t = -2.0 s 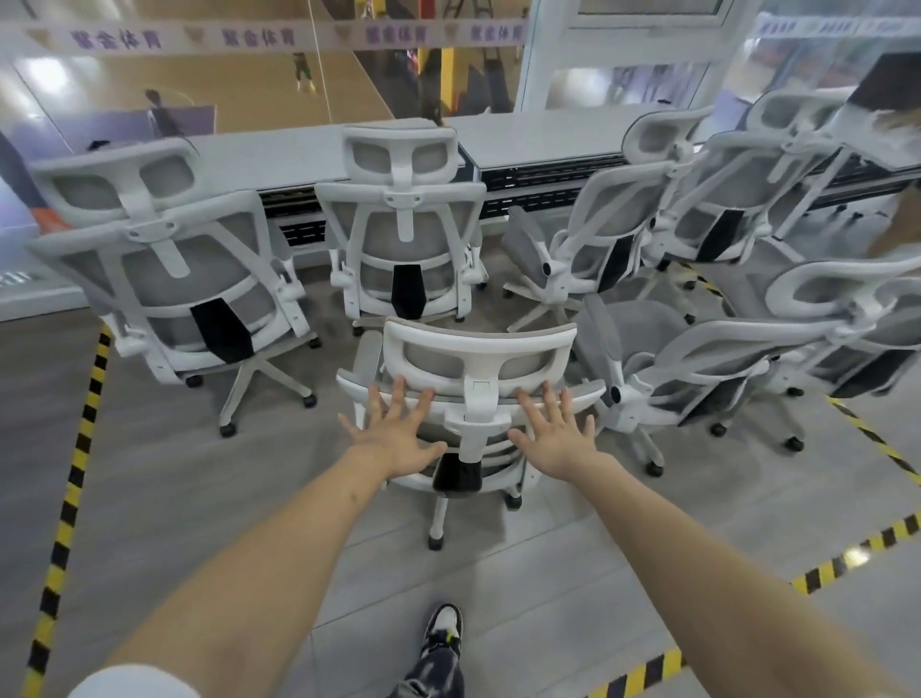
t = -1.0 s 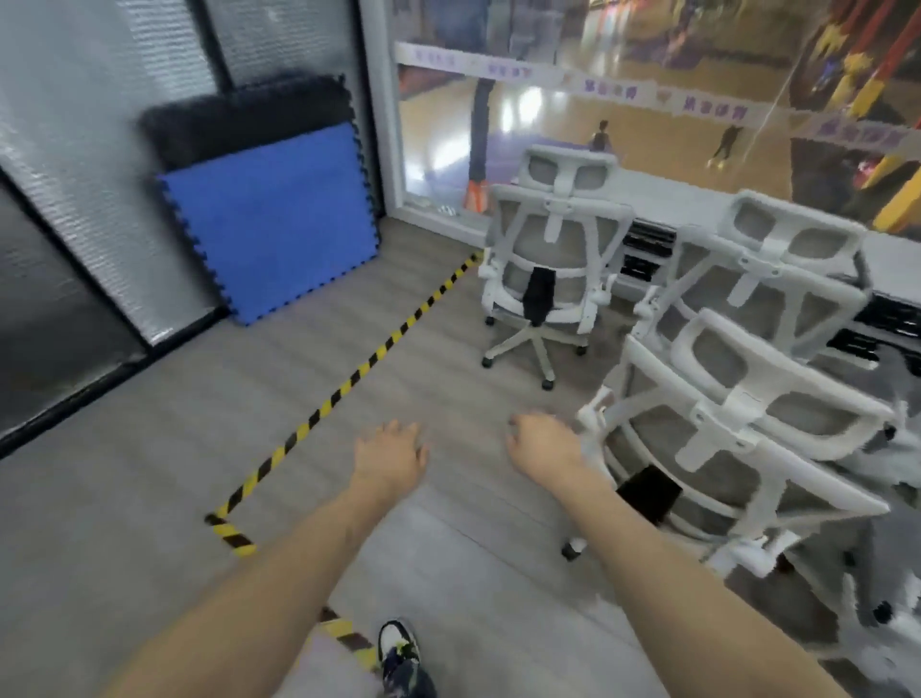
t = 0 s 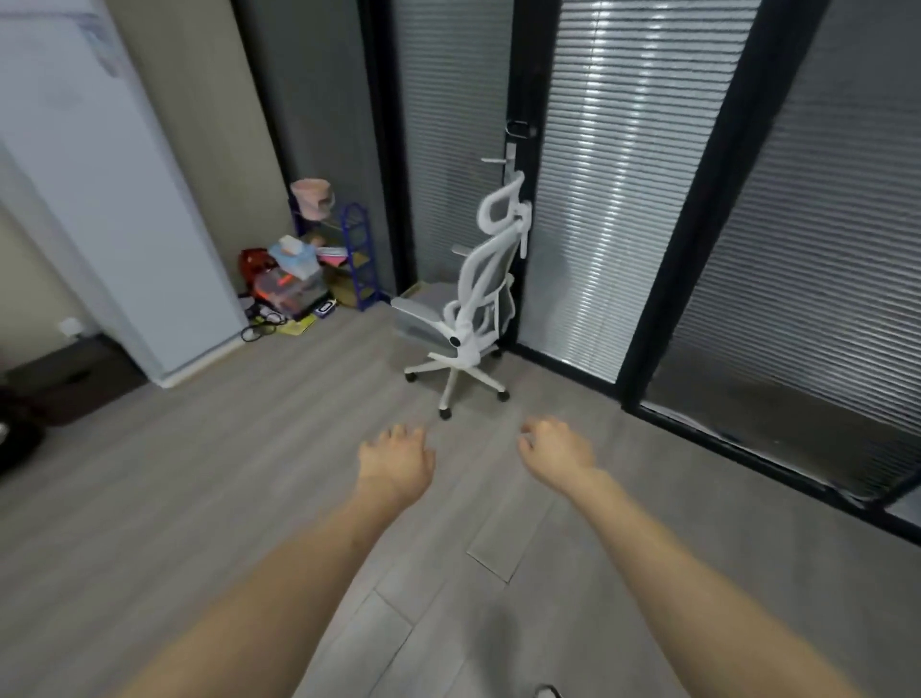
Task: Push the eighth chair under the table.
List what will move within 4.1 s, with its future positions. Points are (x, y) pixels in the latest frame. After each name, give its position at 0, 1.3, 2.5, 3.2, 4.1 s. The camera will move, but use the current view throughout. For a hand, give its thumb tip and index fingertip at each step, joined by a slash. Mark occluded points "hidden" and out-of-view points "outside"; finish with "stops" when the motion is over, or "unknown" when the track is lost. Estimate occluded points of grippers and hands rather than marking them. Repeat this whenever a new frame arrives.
white mesh office chair: (472, 305) (477, 256) (502, 262) (487, 273) (394, 408)
left hand: (428, 449)/(418, 434) (480, 227)/(473, 224) (519, 238)/(503, 228) (502, 251)/(482, 241) (441, 382)/(403, 387)
right hand: (525, 437)/(526, 439) (524, 220)/(526, 226) (525, 216)/(516, 210) (511, 232)/(497, 226) (442, 354)/(394, 350)

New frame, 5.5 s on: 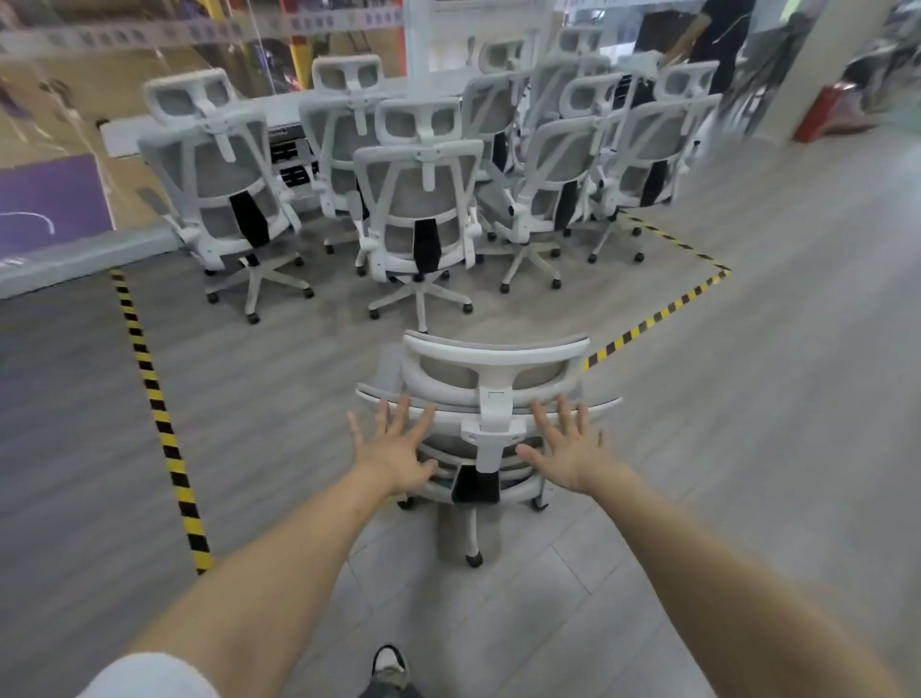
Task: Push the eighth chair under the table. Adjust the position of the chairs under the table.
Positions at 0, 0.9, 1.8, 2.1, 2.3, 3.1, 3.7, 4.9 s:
white mesh office chair: (482, 436) (336, 298) (255, 214) (238, 205) (233, 202) (301, 351) stops
left hand: (438, 459)/(430, 404) (312, 323)/(294, 292) (225, 233)/(211, 212) (208, 221)/(196, 202) (210, 215)/(194, 199) (170, 111)/(164, 110) (176, 99)/(167, 100) (197, 131)/(180, 115)
right hand: (517, 443)/(534, 401) (366, 292)/(370, 264) (272, 209)/(276, 194) (257, 203)/(259, 185) (254, 199)/(257, 182) (223, 111)/(227, 115) (215, 102)/(219, 105) (231, 121)/(224, 106)

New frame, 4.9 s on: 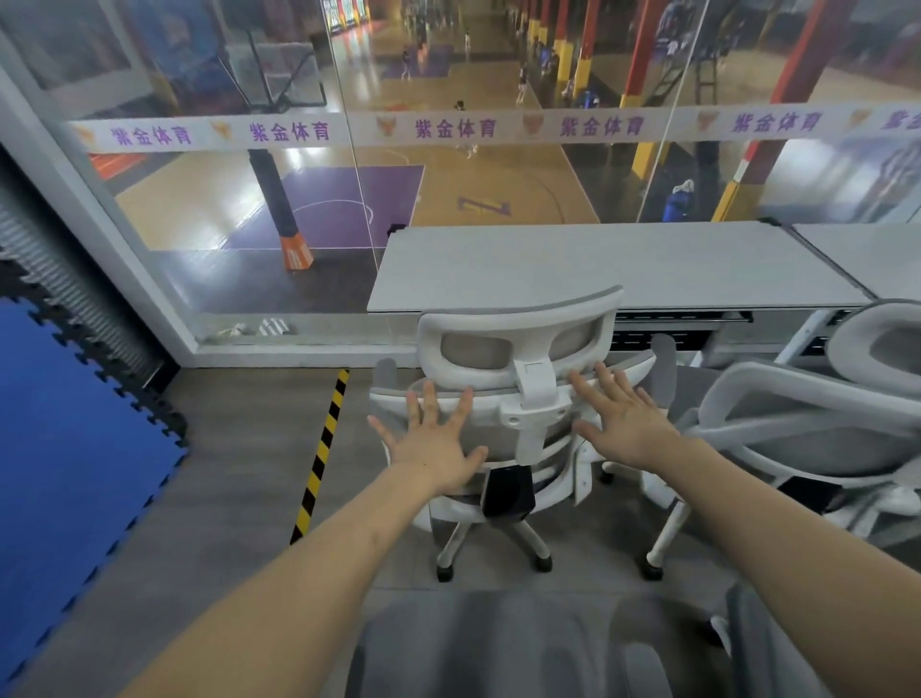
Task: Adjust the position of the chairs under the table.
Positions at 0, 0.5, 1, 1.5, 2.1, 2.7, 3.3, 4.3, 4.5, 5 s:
white mesh office chair: (482, 662) (482, 662) (482, 662) (482, 662) (482, 662) (482, 662) outside outside outside outside
white mesh office chair: (515, 429) (495, 401) (492, 397) (493, 396) (492, 414) stops
left hand: (485, 445)/(466, 385) (456, 404)/(444, 353) (451, 403)/(438, 354) (441, 410)/(435, 356) (405, 519)/(402, 458) unknown
right hand: (576, 417)/(573, 367) (541, 391)/(545, 349) (531, 395)/(540, 351) (535, 401)/(541, 352) (559, 488)/(560, 481) unknown

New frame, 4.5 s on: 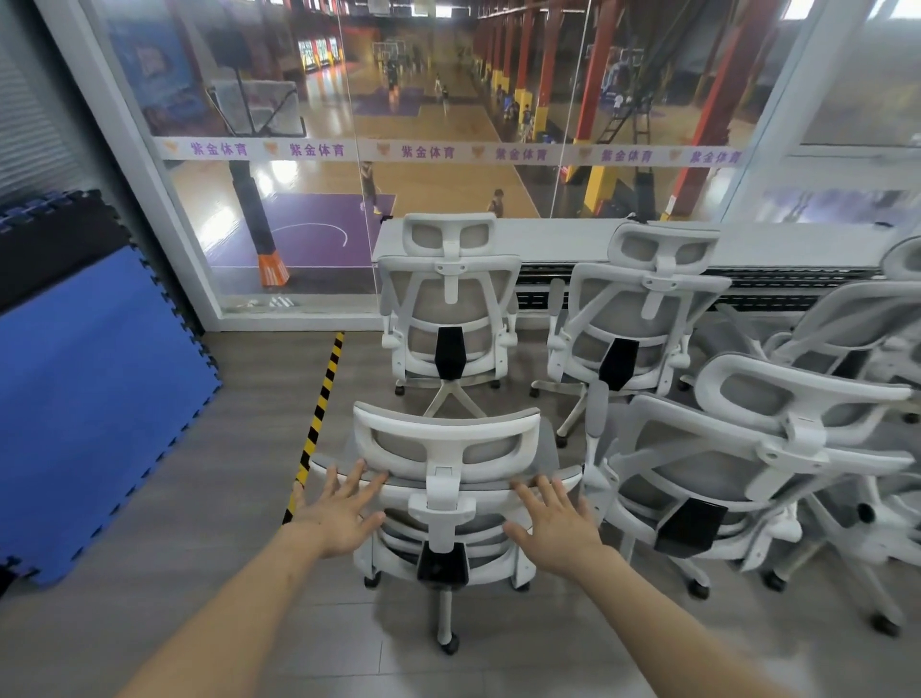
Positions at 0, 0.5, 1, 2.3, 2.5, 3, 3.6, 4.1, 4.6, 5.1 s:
white mesh office chair: (443, 507) (451, 496) (463, 503) (459, 514) (462, 515) (488, 488) stops
white mesh office chair: (636, 317) (636, 317) (636, 317) (636, 317) (636, 317) (636, 317) (636, 317) (636, 317) (627, 318) (620, 328)
left hand: (384, 509)/(385, 468) (395, 493)/(395, 457) (416, 514)/(411, 473) (418, 514)/(415, 482) (466, 497)/(467, 474) (674, 414)/(665, 386) (728, 319)/(713, 305) (677, 269)/(666, 262) (640, 271)/(629, 265) (629, 279)/(625, 265)
right hand: (509, 517)/(518, 476) (511, 503)/(523, 463) (530, 501)/(539, 463) (544, 505)/(547, 476) (571, 492)/(569, 479) (732, 433)/(730, 425) (801, 327)/(794, 326) (733, 268)/(729, 271) (692, 281)/(686, 272) (680, 294)/(679, 271)

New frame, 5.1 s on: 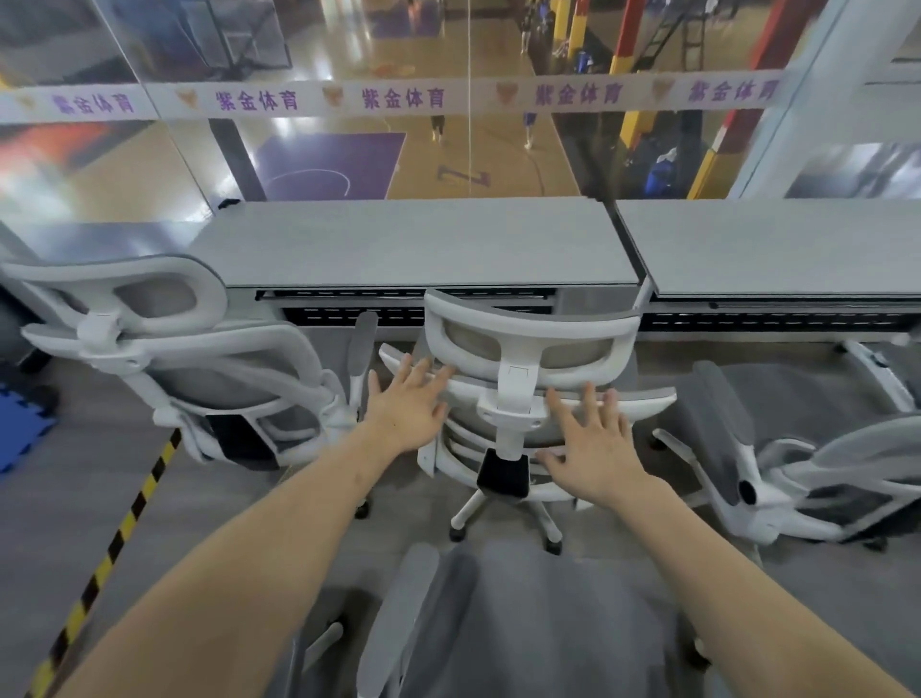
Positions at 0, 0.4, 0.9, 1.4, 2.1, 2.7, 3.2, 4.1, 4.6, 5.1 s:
white mesh office chair: (511, 417) (526, 425) (523, 420) (511, 394) (518, 399) (523, 398) (524, 396) (523, 418) stops
white mesh office chair: (532, 633) (532, 633) (532, 633) (532, 633) (532, 633) (532, 633) (532, 633) (532, 633) outside outside
left hand: (444, 401)/(449, 362) (485, 438)/(488, 389) (495, 439)/(483, 385) (476, 400)/(468, 352) (486, 406)/(476, 356) (498, 409)/(482, 356) (497, 410)/(480, 354) (458, 672)/(449, 602) outside outside
right hand: (541, 448)/(553, 387) (586, 447)/(584, 390) (609, 430)/(606, 377) (576, 395)/(582, 352) (583, 405)/(591, 359) (590, 404)/(597, 357) (591, 405)/(597, 355) outside/(737, 697) unknown

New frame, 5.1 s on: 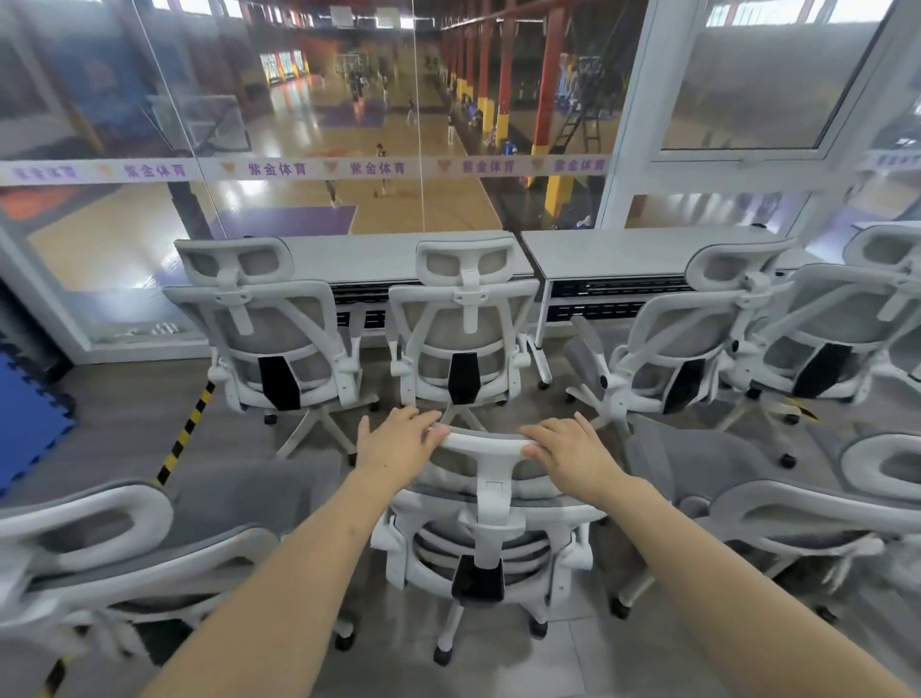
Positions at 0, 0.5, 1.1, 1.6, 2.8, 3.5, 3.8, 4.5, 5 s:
white mesh office chair: (485, 525) (516, 527) (516, 527) (525, 548) (544, 582) (543, 587) (547, 585) stops
left hand: (438, 422)/(438, 415) (463, 462)/(429, 421) (466, 526)/(452, 489) (473, 544)/(459, 507) (501, 592)/(479, 540) (498, 601)/(476, 547) (509, 603)/(485, 548) (516, 603)/(490, 545) (509, 604)/(485, 545)
right hand: (529, 443)/(522, 430) (568, 470)/(575, 418) (575, 523)/(571, 482) (583, 541)/(578, 498) (608, 576)/(604, 526) (606, 583)/(603, 531) (614, 575)/(607, 524) stops

